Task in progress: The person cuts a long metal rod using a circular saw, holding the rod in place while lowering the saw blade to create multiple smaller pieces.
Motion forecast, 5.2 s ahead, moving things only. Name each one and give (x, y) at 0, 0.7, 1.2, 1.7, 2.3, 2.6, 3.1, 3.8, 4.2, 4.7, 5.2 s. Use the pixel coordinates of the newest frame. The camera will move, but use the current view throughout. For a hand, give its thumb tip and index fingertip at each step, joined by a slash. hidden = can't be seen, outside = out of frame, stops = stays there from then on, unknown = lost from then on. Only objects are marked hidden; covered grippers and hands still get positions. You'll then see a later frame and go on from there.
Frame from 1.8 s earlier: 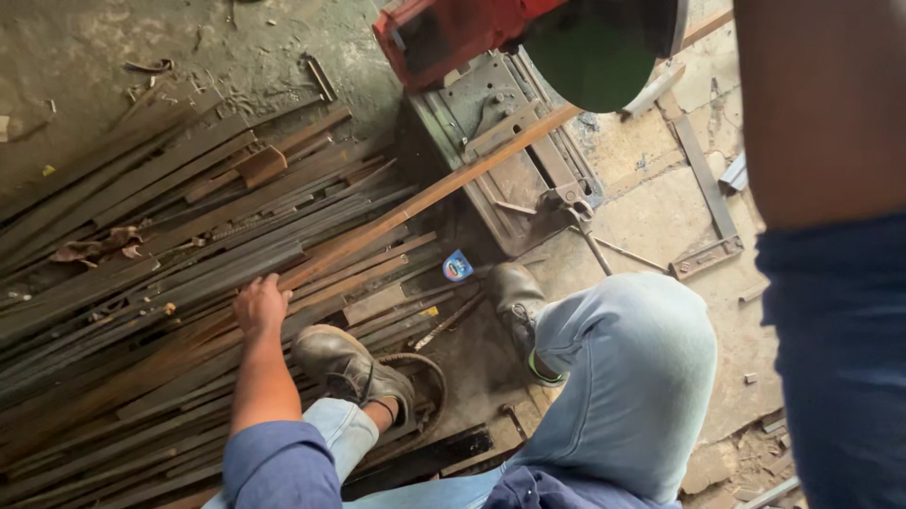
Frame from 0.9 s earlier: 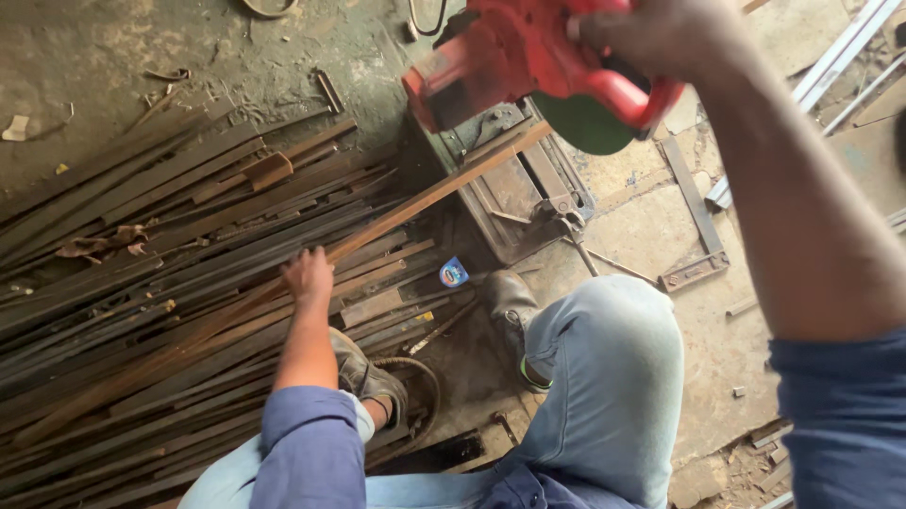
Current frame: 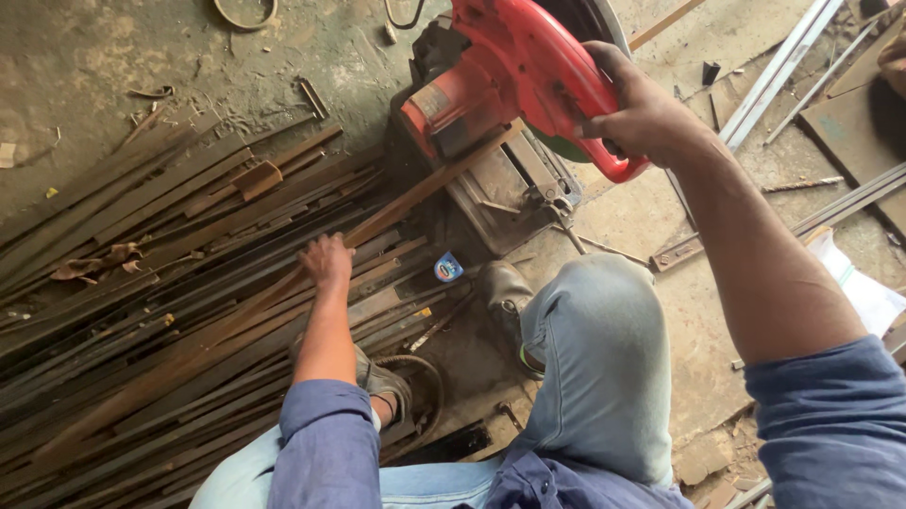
red circular chop saw: (527, 82) (531, 88) (529, 83) (532, 85) (523, 78) (524, 80) (524, 84) (521, 87) (521, 105) (485, 46) (493, 11)
long rusty metal rod: (361, 233) (358, 235) (355, 233) (354, 231) (353, 235) (355, 229) (357, 229) (356, 231) (355, 233) (279, 286) (292, 285)
left hand: (352, 251)/(338, 237) (350, 251)/(337, 243) (345, 246)/(337, 238) (347, 247)/(334, 235) (333, 237)/(331, 234) (329, 235)/(328, 237) (329, 230)/(320, 232) (332, 239)/(330, 234) (335, 244)/(331, 235) (316, 257)/(296, 267) (287, 272)/(290, 269)
right hand: (577, 134)/(579, 47) (581, 152)/(587, 63) (583, 138)/(588, 50) (584, 148)/(596, 53) (580, 147)/(590, 64) (589, 153)/(594, 72) (589, 161)/(594, 78) (588, 164)/(591, 83) (587, 193)/(591, 128) (545, 68)/outside unknown

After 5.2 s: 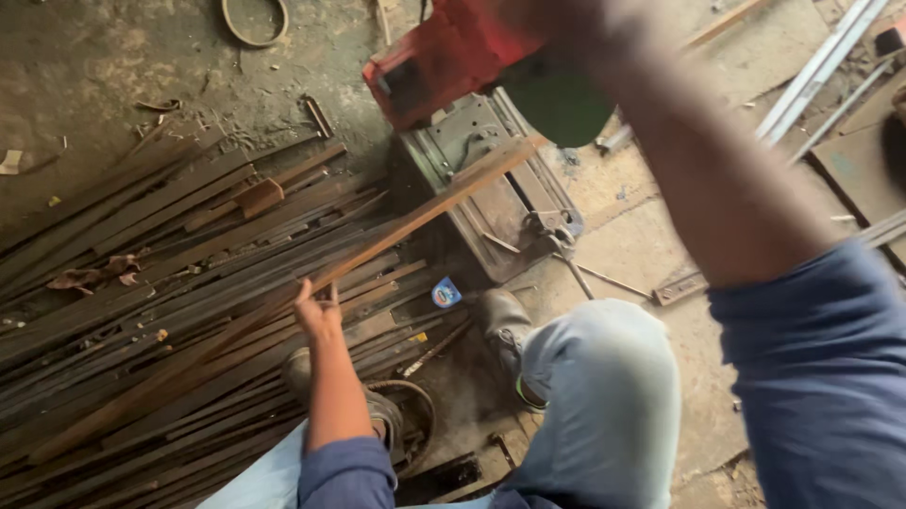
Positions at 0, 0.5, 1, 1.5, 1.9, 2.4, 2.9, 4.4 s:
red circular chop saw: (519, 44) (531, 2) stops
long rusty metal rod: (304, 293) (326, 263) (324, 165) (479, 242) (482, 219) (484, 211) (487, 212) (395, 259)
rusty flat metal rod section: (715, 28) (715, 28) (715, 28) (715, 28) (715, 28) (715, 28) (694, 89) (420, 225)
left hand: (301, 280)/(304, 277) (251, 266)/(264, 258) (361, 94)/(347, 89) (455, 243)/(456, 233) (386, 274)/(361, 261) (410, 263)/(384, 270) (447, 240)/(421, 246) (391, 262)/(383, 232)

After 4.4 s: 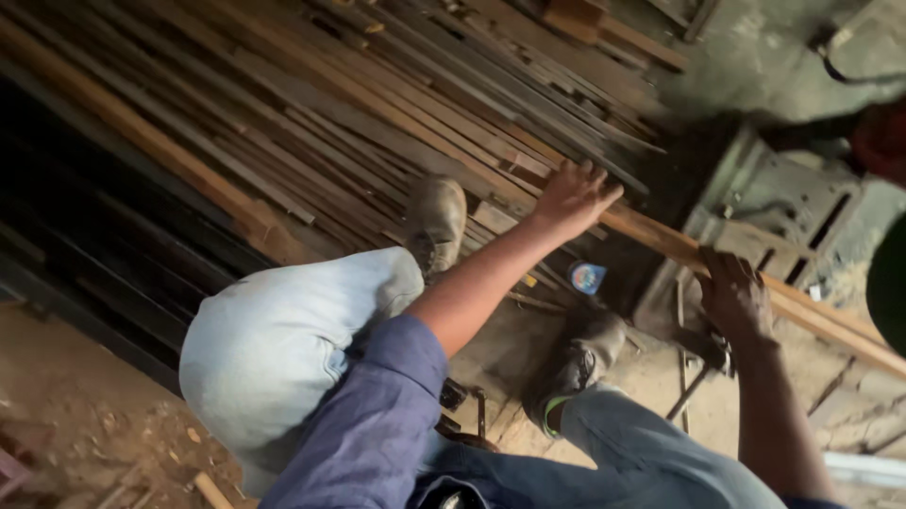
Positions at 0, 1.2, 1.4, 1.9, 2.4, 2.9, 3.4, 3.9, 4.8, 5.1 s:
red circular chop saw: (881, 177) (881, 177) (881, 177) (881, 177) (881, 177) (881, 177) (881, 177) outside outside outside
long rusty metal rod: (595, 209) (620, 213) (621, 214) (623, 213) (572, 202) (578, 222) (578, 214) (565, 209) (568, 200) (567, 198)
rusty flat metal rod section: (736, 276) (711, 261) (712, 262) (715, 264) (684, 255) (646, 257) (631, 247) (606, 230) (599, 218) (597, 215)
left hand: (592, 210)/(622, 182) (610, 214)/(611, 198) (611, 211)/(613, 197) (608, 214)/(616, 195) (575, 201)/(573, 200) (507, 209)/(526, 181) (586, 230)/(594, 216) (558, 214)/(560, 196) (563, 206)/(570, 184) (560, 204)/(568, 182)
right hand: (701, 275)/(705, 249) (722, 276)/(723, 246) (719, 275)/(724, 245) (718, 275)/(726, 249) (698, 285)/(712, 254) (638, 280)/(642, 267) (687, 312)/(725, 249) outside outside outside

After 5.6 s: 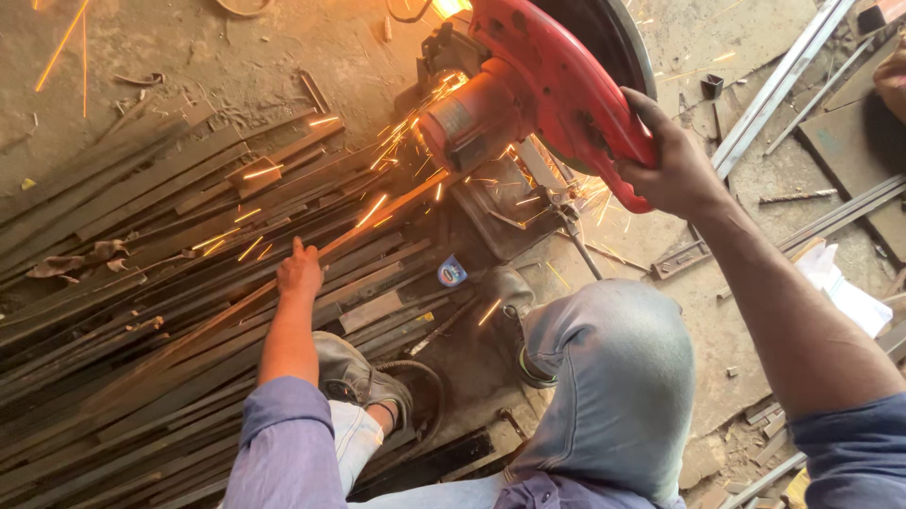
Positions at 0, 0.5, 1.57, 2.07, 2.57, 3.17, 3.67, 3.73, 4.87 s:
red circular chop saw: (549, 92) (537, 85) (536, 89) (546, 104) (473, 69) (559, 53) stops
rusty flat metal rod section: (333, 246) (330, 248) (329, 245) (331, 257) (320, 252) (313, 246) stops
small flat metal strip: (507, 221) (507, 221) (507, 221) (507, 221) (507, 221) (463, 225) (571, 182) (583, 161) (595, 106)
left hand: (324, 268)/(312, 254) (321, 269)/(311, 258) (321, 266)/(310, 252) (320, 279)/(305, 256) (349, 272)/(329, 249) (282, 374)/(253, 357) (297, 379)/(271, 367) (301, 377)/(275, 365) (309, 373)/(277, 363)
right hand: (622, 166)/(626, 90) (612, 162)/(614, 88) (613, 171)/(617, 105) (611, 188)/(624, 127) (445, 86)/(429, 79) (462, 237)/(469, 225) (548, 189)/(550, 171) (564, 173)/(567, 148) (569, 118)/(570, 91)

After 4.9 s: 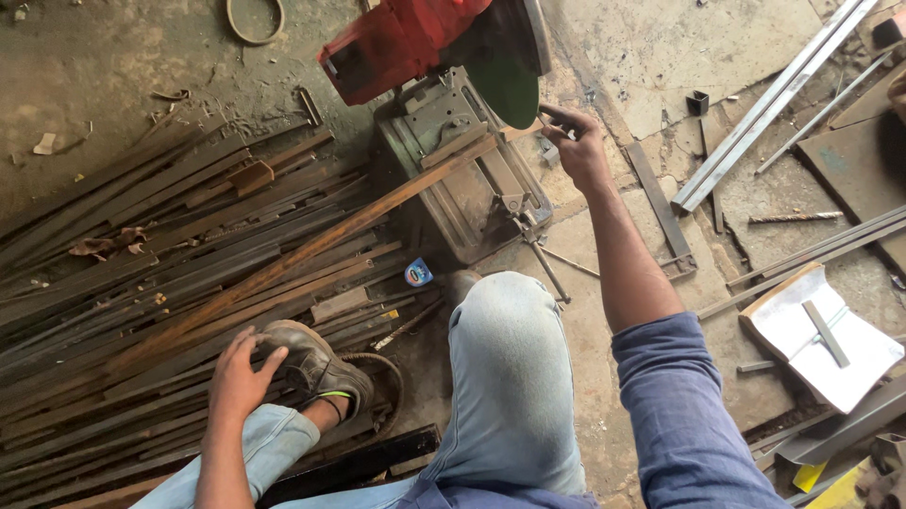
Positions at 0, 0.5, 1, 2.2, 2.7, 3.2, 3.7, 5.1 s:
small flat metal strip: (562, 119) (573, 123) (563, 116) (569, 118) (570, 119) (564, 117) (561, 112) (655, 126)
left hand: (286, 350)/(264, 338) (286, 351)/(267, 340) (287, 350)/(268, 338) (288, 350)/(269, 340) (289, 350)/(270, 340) (289, 350)/(270, 340) (290, 351)/(270, 341) (373, 247)/(355, 228)
right hand: (542, 131)/(542, 106) (559, 130)/(560, 105) (545, 128)/(544, 102) (556, 125)/(550, 100) (555, 126)/(551, 103) (550, 123)/(545, 101) (547, 118)/(541, 97) (658, 139)/(669, 90)

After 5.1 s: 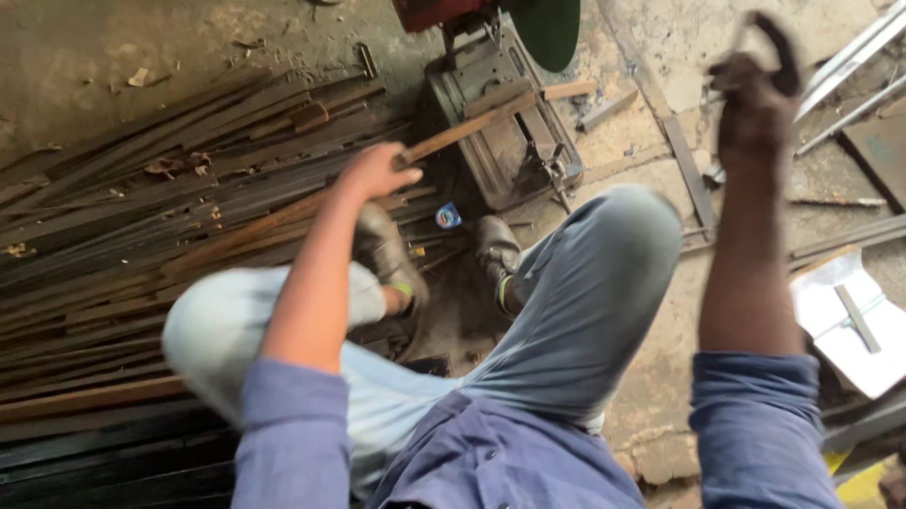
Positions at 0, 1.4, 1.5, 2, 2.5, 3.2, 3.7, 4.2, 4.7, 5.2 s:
rusty flat metal rod section: (368, 173) (380, 182) (382, 182) (382, 192) (380, 185) (189, 37) (324, 39) (447, 40) (454, 42) (445, 35)
small flat metal strip: (736, 49) (664, 123) (662, 115) (648, 104) (659, 98) (718, 49) (719, 58) (702, 69) (516, 161) (490, 175)
left hand: (418, 177)/(403, 158) (421, 176)/(414, 157) (424, 179)/(417, 157) (431, 184)/(424, 167) (428, 171)/(421, 163) outside unknown
right hand: (735, 71)/(757, 18) (667, 127)/(691, 101) (664, 123)/(688, 97) (655, 107)/(677, 78) (665, 102)/(694, 68) (722, 60)/(761, 22) (728, 67)/(763, 37) (713, 81)/(746, 52) (511, 161)/(518, 157) (485, 178)/(488, 172)

